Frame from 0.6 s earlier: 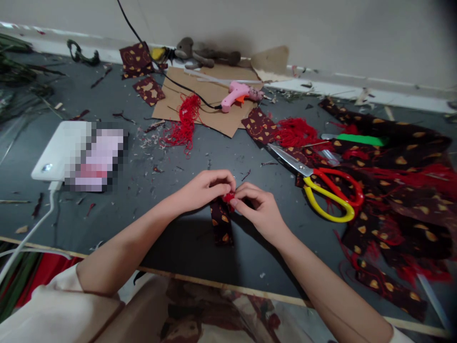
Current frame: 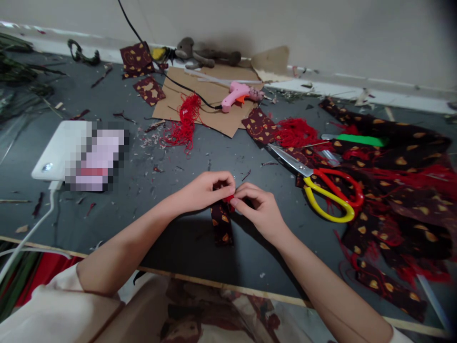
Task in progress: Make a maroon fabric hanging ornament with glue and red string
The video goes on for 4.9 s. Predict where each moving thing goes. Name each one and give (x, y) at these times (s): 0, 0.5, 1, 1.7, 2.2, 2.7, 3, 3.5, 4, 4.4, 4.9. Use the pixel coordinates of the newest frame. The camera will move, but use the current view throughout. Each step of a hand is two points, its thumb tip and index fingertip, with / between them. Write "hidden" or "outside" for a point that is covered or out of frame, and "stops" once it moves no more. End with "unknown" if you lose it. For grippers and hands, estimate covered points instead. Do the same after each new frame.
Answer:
small red string tassel: (230, 199) (236, 194) (235, 194) (235, 197) (236, 199) (238, 201) (243, 197) (245, 195) (241, 190) (241, 190) (239, 194)
left hand: (237, 190)/(231, 195) (236, 195)/(234, 193) (231, 193)/(231, 194) (239, 202)/(241, 196) (238, 203)/(238, 198) (236, 201)/(236, 200) (237, 196)/(235, 196) (239, 193)/(236, 194) (240, 192)/(237, 191) (239, 192)/(238, 191) (239, 195)/(240, 195)
right hand: (231, 199)/(231, 206) (239, 194)/(239, 200) (236, 195)/(236, 200) (236, 199)/(238, 205) (236, 201)/(236, 206) (235, 201)/(236, 207) (245, 195)/(242, 198) (240, 198)/(240, 190) (241, 193)/(236, 194) (242, 194)/(238, 200) (238, 194)/(237, 202)

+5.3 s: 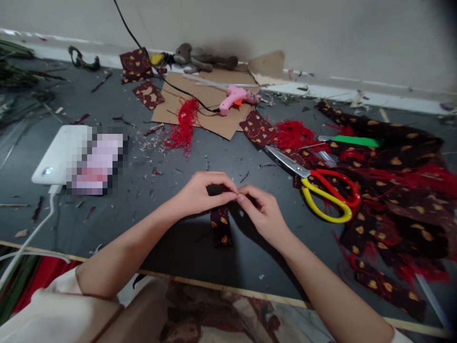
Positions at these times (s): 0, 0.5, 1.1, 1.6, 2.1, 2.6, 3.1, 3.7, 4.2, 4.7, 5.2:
left hand: (237, 195)/(236, 196) (235, 195)/(236, 196) (235, 194)/(234, 195) (232, 195)/(233, 195) (231, 194)/(232, 194) (232, 191)/(235, 186) (236, 193)/(234, 191) (234, 193)/(234, 194) (234, 191)/(232, 192) (236, 196)/(239, 193) (236, 196)/(236, 196)
right hand: (236, 196)/(235, 204) (236, 196)/(233, 203) (238, 195)/(236, 203) (238, 196)/(236, 203) (238, 195)/(235, 196) (238, 192)/(235, 198) (240, 188)/(243, 198) (237, 189)/(240, 198) (238, 189)/(239, 198) (236, 191)/(239, 201) (236, 194)/(237, 202)

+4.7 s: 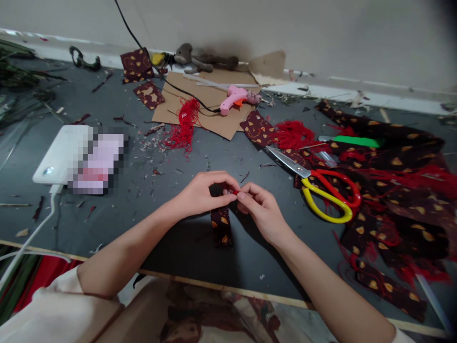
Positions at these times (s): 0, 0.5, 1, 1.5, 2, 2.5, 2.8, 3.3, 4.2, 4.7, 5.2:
left hand: (236, 196)/(239, 194) (236, 196)/(237, 196) (237, 192)/(234, 191) (236, 193)/(236, 188) (236, 189)/(236, 190) (237, 190)/(237, 191) (238, 194)/(241, 194) (238, 193)/(242, 192) (239, 192)/(243, 183) (236, 189)/(240, 191) (236, 192)/(239, 194)

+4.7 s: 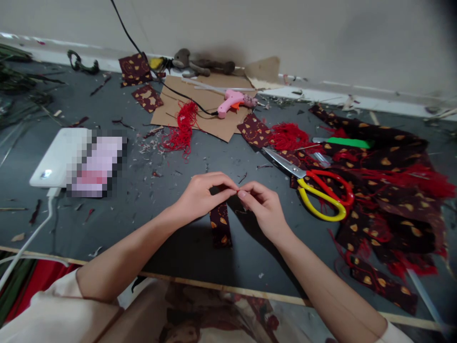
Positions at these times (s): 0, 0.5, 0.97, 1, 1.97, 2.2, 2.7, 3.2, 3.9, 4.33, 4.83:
small red string tassel: (238, 191) (239, 191) (239, 192) (239, 192) (245, 197) (248, 196) (240, 194) (242, 197) (238, 198) (238, 198) (229, 202)
left hand: (235, 190)/(238, 192) (234, 192)/(237, 194) (235, 196)/(239, 194) (235, 195)/(238, 194) (235, 190)/(235, 193) (234, 190)/(234, 194) (235, 193)/(236, 197) (235, 192)/(234, 195) (235, 198)/(236, 198) (234, 197)/(236, 196) (211, 156)/(219, 156)
right hand: (238, 192)/(238, 199) (239, 189)/(239, 202) (237, 192)/(246, 206) (237, 192)/(246, 206) (238, 196)/(234, 187) (238, 196)/(235, 192) (233, 201)/(226, 184) (241, 196)/(232, 194) (239, 196)/(243, 202) (238, 196)/(241, 201) (229, 201)/(232, 207)

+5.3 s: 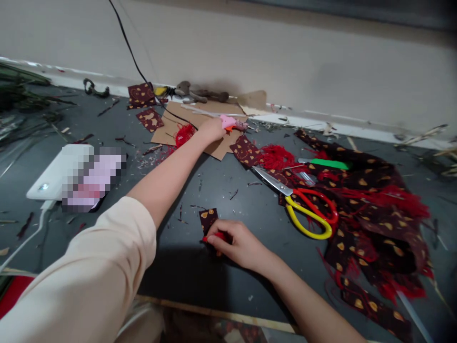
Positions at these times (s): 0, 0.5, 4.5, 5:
pink hot glue gun: (208, 121) (183, 114) hidden (188, 203)
maroon heart-print fabric strip: (211, 227) (208, 209) stops
small red string tassel: (209, 238) (239, 226) hidden hidden
right hand: (208, 238)/(210, 245) (243, 227)/(245, 234) (216, 248)/(209, 249) (215, 247)/(209, 251)

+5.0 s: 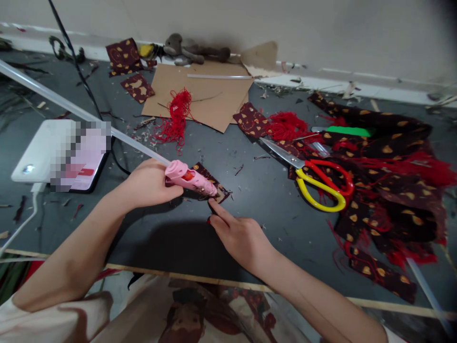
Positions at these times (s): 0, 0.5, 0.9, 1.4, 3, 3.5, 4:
pink hot glue gun: (188, 177) (188, 177) (189, 177) (189, 176) (189, 173) (176, 155) (189, 107)
left hand: (177, 184)/(174, 188) (177, 184)/(167, 190) (178, 185)/(165, 192) (176, 184)/(164, 188) (175, 180)/(176, 177) (172, 169)/(174, 162) (193, 115)/(186, 108)

